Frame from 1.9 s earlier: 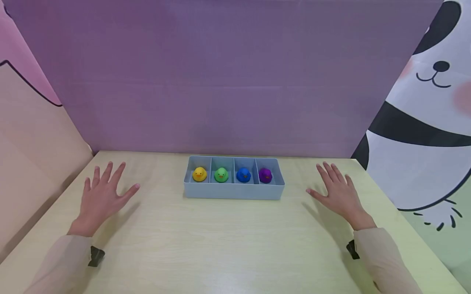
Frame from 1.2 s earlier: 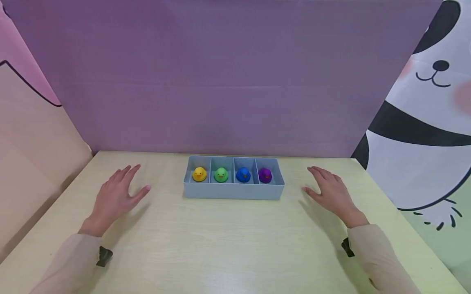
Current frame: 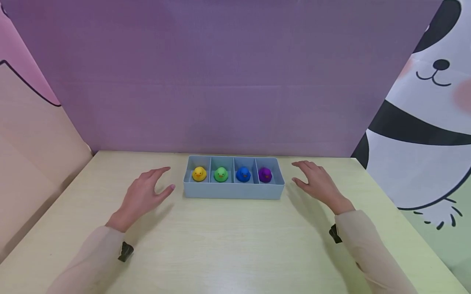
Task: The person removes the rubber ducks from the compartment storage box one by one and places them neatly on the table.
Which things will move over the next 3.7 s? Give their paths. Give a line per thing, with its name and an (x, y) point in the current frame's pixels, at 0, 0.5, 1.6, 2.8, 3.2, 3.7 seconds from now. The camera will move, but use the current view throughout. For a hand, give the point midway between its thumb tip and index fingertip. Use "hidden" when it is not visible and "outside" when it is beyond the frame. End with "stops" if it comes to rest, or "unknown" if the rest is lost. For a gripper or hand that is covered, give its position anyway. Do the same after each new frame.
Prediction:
left hand: (183, 176) (192, 175) (203, 174) stops
right hand: (300, 171) (293, 165) (278, 167) (274, 173) stops

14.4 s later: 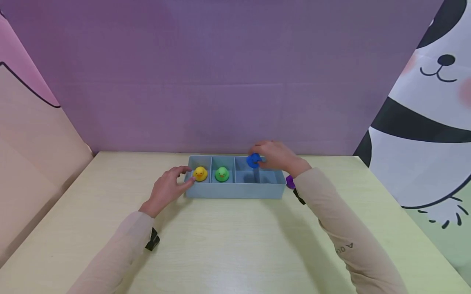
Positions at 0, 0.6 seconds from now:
blue rubber duck: (254, 161) (273, 161)
right hand: (261, 162) (281, 162)

